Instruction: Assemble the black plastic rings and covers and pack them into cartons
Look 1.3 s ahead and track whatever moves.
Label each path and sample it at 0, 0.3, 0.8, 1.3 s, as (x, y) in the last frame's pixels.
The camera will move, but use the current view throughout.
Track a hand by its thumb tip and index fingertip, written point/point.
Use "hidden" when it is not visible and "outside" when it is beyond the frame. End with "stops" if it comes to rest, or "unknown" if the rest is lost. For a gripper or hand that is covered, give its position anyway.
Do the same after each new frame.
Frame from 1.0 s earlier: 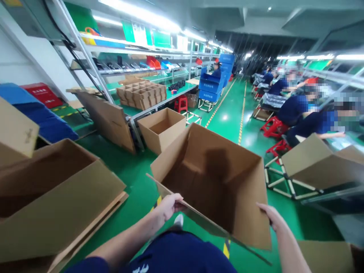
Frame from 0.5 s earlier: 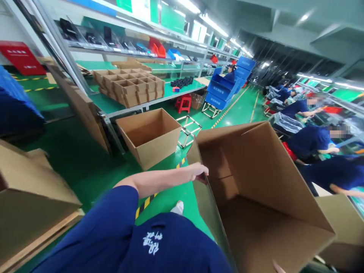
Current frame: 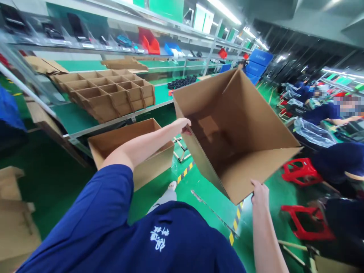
large open cardboard carton: (230, 136) (202, 109) hidden hidden
left hand: (193, 122)/(191, 126) (178, 103)/(176, 106) unknown

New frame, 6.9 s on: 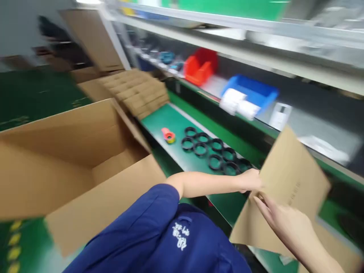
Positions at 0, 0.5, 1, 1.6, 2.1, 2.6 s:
large open cardboard carton: (85, 171) (85, 171) (85, 171) (85, 171) (100, 156) (109, 147)
flat printed cardboard sheet: (284, 196) (125, 154) outside (82, 169) (121, 155) (121, 155)
right hand: (262, 205)/(259, 199) (177, 181)/(153, 173) (79, 166)/(47, 163) (105, 174)/(100, 166) (165, 170)/(165, 168) (200, 171)/(198, 171)

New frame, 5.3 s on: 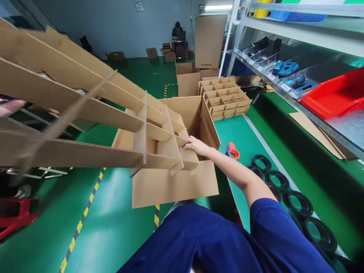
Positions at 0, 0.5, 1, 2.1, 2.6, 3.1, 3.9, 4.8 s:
cardboard divider grid: (114, 125) (151, 122) (169, 138) (182, 135) hidden hidden hidden (198, 153)
round black plastic cover: outside outside outside outside outside outside (363, 236) (337, 215)
right hand: (186, 147)/(181, 150) (200, 147)/(197, 147) (199, 150)/(196, 151) (174, 154)/(173, 156) (223, 190)/(224, 191) (311, 264)/(314, 266) outside (348, 231)/(332, 227)

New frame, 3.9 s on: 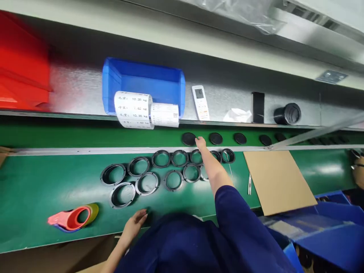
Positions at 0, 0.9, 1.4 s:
round black plastic cover: (189, 139) (163, 183) (165, 211)
right hand: (194, 139)/(195, 138) (174, 191)/(175, 186) (177, 209)/(167, 205)

